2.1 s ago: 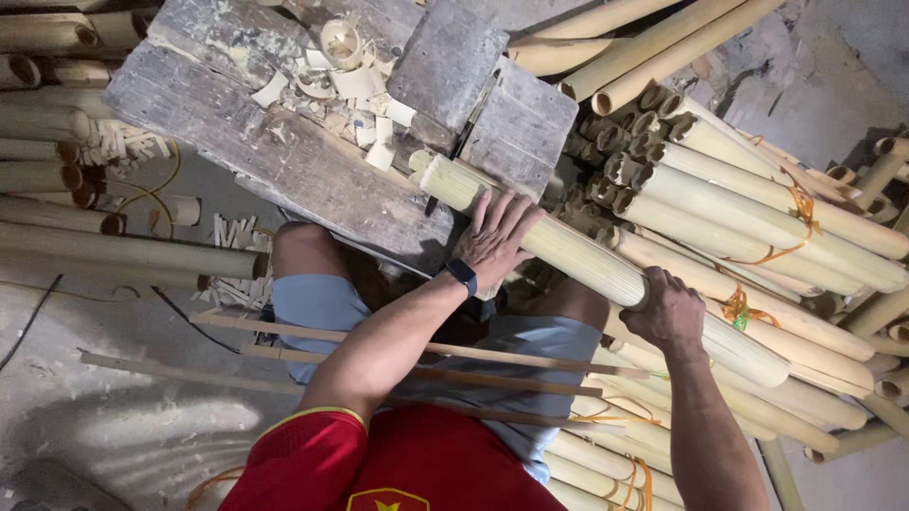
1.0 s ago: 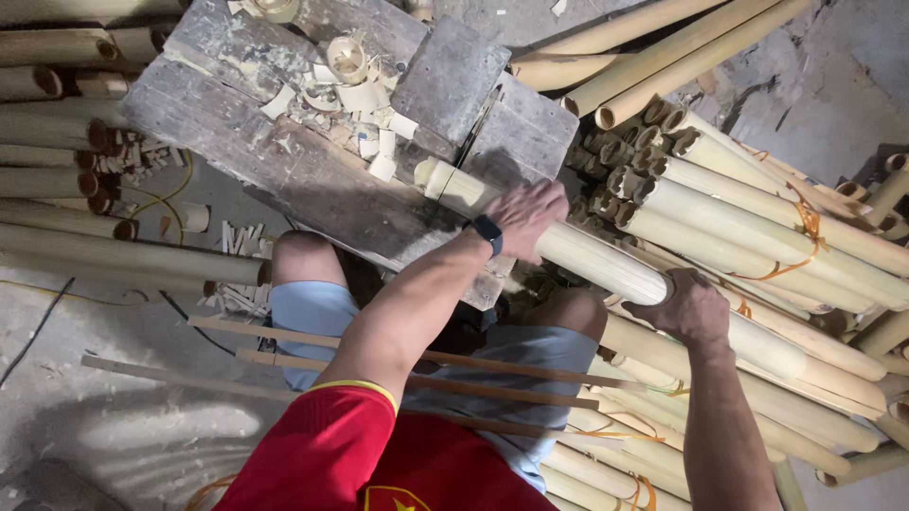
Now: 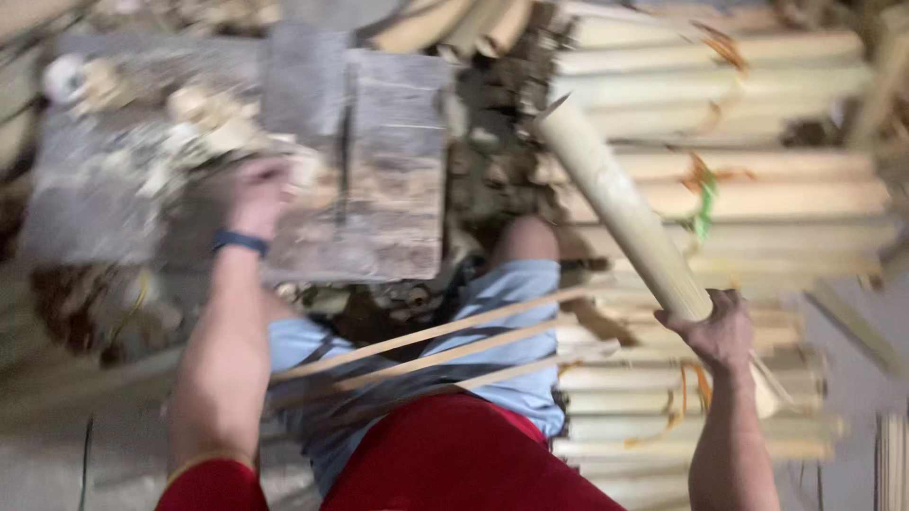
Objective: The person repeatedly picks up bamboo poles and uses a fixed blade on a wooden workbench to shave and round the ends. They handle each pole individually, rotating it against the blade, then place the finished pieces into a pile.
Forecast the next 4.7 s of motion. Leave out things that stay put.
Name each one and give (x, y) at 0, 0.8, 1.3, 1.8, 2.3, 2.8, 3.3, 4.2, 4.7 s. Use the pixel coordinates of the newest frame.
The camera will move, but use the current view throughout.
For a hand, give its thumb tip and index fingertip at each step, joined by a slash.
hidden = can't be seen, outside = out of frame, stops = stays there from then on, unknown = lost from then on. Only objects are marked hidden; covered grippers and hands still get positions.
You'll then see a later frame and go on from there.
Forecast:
pale bamboo pole: (646, 248) (723, 416) (635, 406) hidden hidden hidden hidden hidden hidden
pale bamboo pole: hidden (650, 357) (650, 357) (650, 357) (650, 357) (650, 357) (625, 350) (480, 290) (449, 290)
thin bamboo measuring stick: hidden (654, 495) outside (623, 430) (653, 351) (658, 382) (671, 337) (808, 479) (492, 279)
bunch of thin bamboo strips: (412, 362) (424, 375) (415, 389) (441, 389) (437, 401) (430, 401) (413, 393) stops
left hand: (287, 158)/(282, 142) (437, 424)/(444, 350) (415, 419)/(421, 387) (430, 417)/(438, 390) (415, 419)/(426, 399) (414, 418)/(420, 406) (422, 356)/(424, 329) (357, 270)/(373, 240) (246, 293)/(243, 276)
right hand: (659, 314)/(696, 296) (706, 405)/(699, 403) (607, 415)/(607, 416) unknown

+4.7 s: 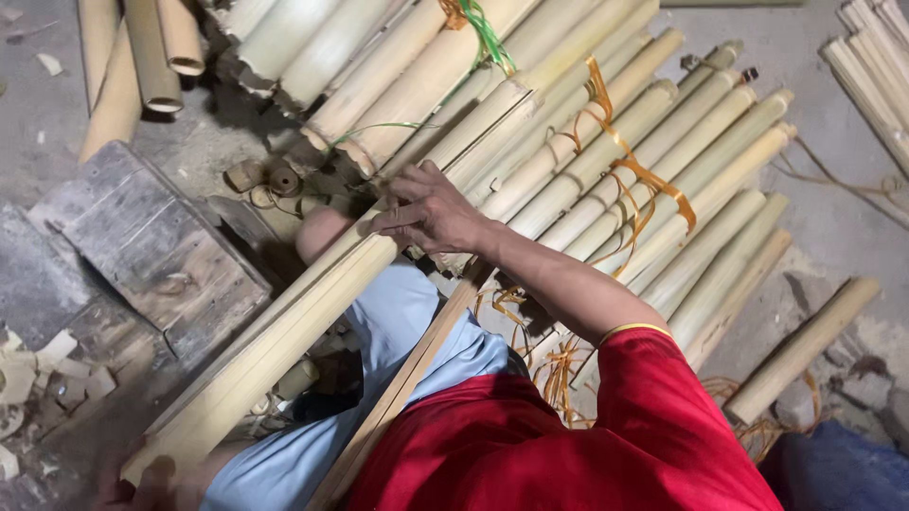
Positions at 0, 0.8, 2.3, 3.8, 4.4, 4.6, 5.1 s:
pale bamboo pole: (334, 287) (374, 187) (326, 91) (330, 70) (323, 203) (306, 221) (307, 221)
thin bamboo measuring stick: (341, 253) (317, 187) hidden hidden (232, 200) (237, 106) (149, 127)
left hand: (156, 448)/(145, 436) (169, 330)/(102, 338) (194, 205)/(157, 168) (188, 203)/(96, 172) (121, 376)/(74, 410) (134, 379)/(90, 410) (142, 393)/(110, 420)
right hand: (394, 237)/(369, 230) (405, 175)/(368, 139) (335, 98)/(289, 34) (338, 103)/(310, 47) (275, 171)/(275, 154) (197, 141)/(226, 133) (51, 180)/(86, 163)

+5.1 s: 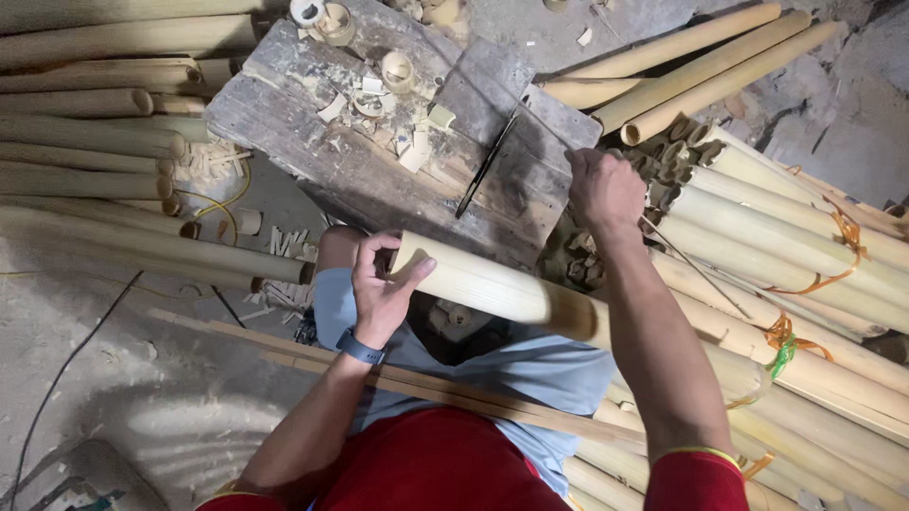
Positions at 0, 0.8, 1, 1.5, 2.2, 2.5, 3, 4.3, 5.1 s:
pale bamboo pole: (568, 315) (567, 302) (570, 311) (574, 322) (583, 264) (597, 283) (624, 290) (635, 268) (634, 264)
thin bamboo measuring stick: (625, 206) (553, 282) (570, 307) (574, 321) (572, 270) (591, 265) hidden (635, 265) hidden
left hand: (429, 261)/(399, 243) (416, 240)/(384, 219) (406, 241)/(393, 238) (418, 261)/(404, 258) (576, 244)/(587, 204) (568, 224)/(551, 221) (554, 277)/(569, 224) (567, 261)/(573, 199) (556, 243)/(581, 194)
right hand: (566, 153)/(574, 161) (614, 319)/(617, 307) (606, 334)/(616, 315) (609, 329)/(586, 312) (658, 365)/(638, 308) (616, 356)/(659, 307) (650, 333)/(670, 292) (666, 318)/(695, 279) (669, 319)/(692, 280)

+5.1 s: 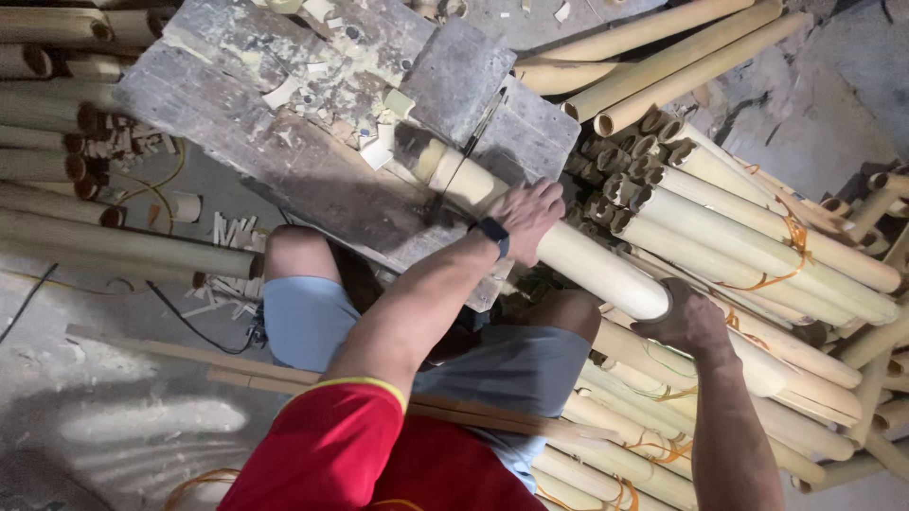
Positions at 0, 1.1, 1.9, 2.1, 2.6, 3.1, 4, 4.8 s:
pale bamboo pole: (604, 273) (580, 406) outside outside outside outside hidden hidden
pale bamboo pole: hidden hidden hidden hidden outside outside outside (645, 508)
thin bamboo measuring stick: hidden outside outside hidden hidden hidden hidden (594, 460)
bunch of thin bamboo strips: (405, 405) (405, 405) (405, 405) (405, 405) (405, 405) (407, 413) (394, 407) (370, 419)
left hand: (528, 250)/(555, 200) (562, 371)/(586, 285) (584, 313)/(611, 251) (535, 383)/(570, 338) (455, 469)/(483, 431) (432, 475)/(449, 440) (402, 448)/(409, 421) (382, 438)/(391, 413)
right hand: (633, 327)/(656, 287) (602, 510)/(647, 490) outside outside outside outside outside (547, 431)/(528, 452)

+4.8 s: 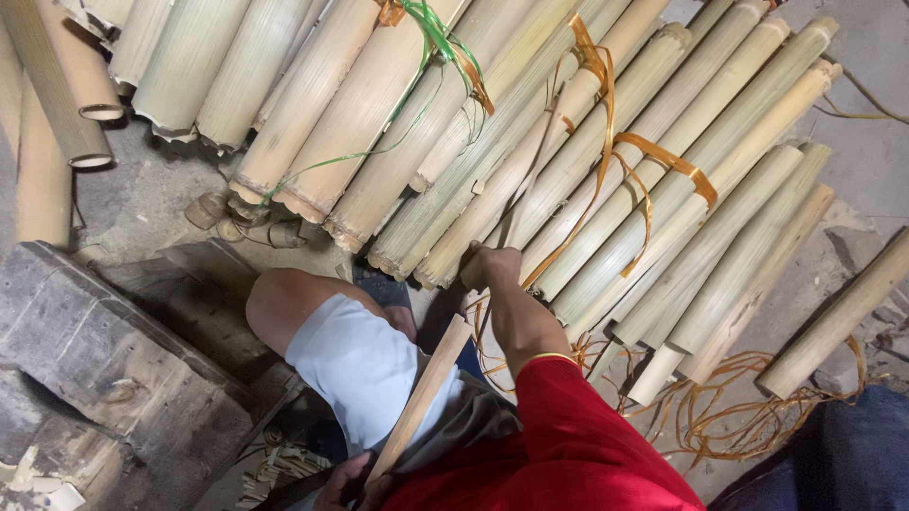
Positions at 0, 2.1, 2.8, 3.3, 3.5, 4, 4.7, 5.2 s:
pale bamboo pole: (579, 149) (304, 339) (245, 394) (100, 421) outside outside outside outside
thin bamboo measuring stick: (528, 177) (312, 279) (239, 364) (242, 254) (199, 217) (146, 196) hidden hidden
bunch of thin bamboo strips: (408, 423) (376, 440) stops
left hand: (386, 460)/(370, 439) (142, 442)/(121, 448) outside (76, 465)/outside (203, 349)/(97, 348) (132, 319)/(24, 311) (102, 321)/(11, 292) (110, 315)/outside
right hand: (470, 238)/(498, 257) (443, 295)/(440, 264) (293, 342)/(261, 338) (327, 238)/(268, 214) (284, 212)/(216, 185) (234, 197)/(153, 148) (236, 179)/(163, 109) (215, 186)/(167, 115)

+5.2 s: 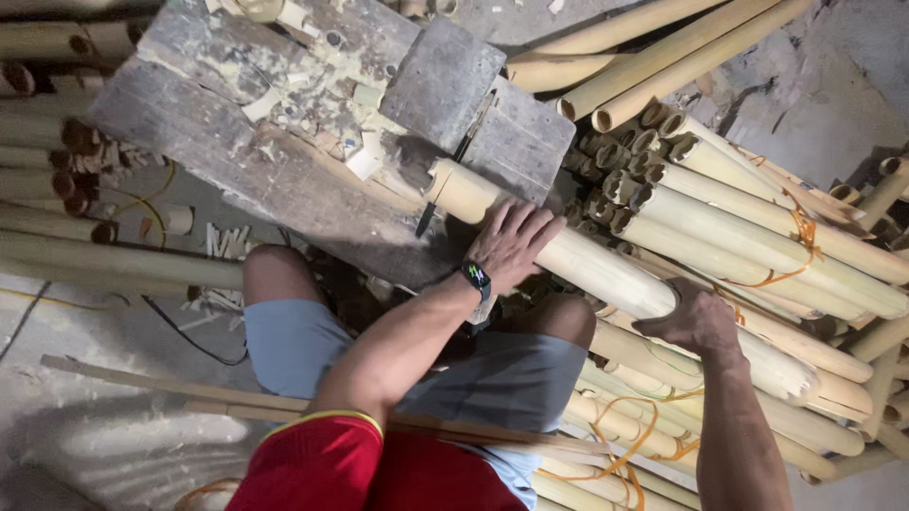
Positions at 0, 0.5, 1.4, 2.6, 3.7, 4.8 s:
pale bamboo pole: (618, 280) (619, 282) (543, 331) (834, 280) (595, 303) (603, 284)
left hand: (542, 264)/(564, 212) (552, 277)/(571, 213) (437, 286)/(378, 239) (567, 353)/(561, 252) (533, 290)/(548, 231) (531, 282)/(554, 220)
right hand: (635, 324)/(664, 285) (635, 326)/(658, 286) (596, 350)/(601, 326) (729, 363)/(750, 339) (614, 342)/(640, 300) (631, 337)/(660, 294)

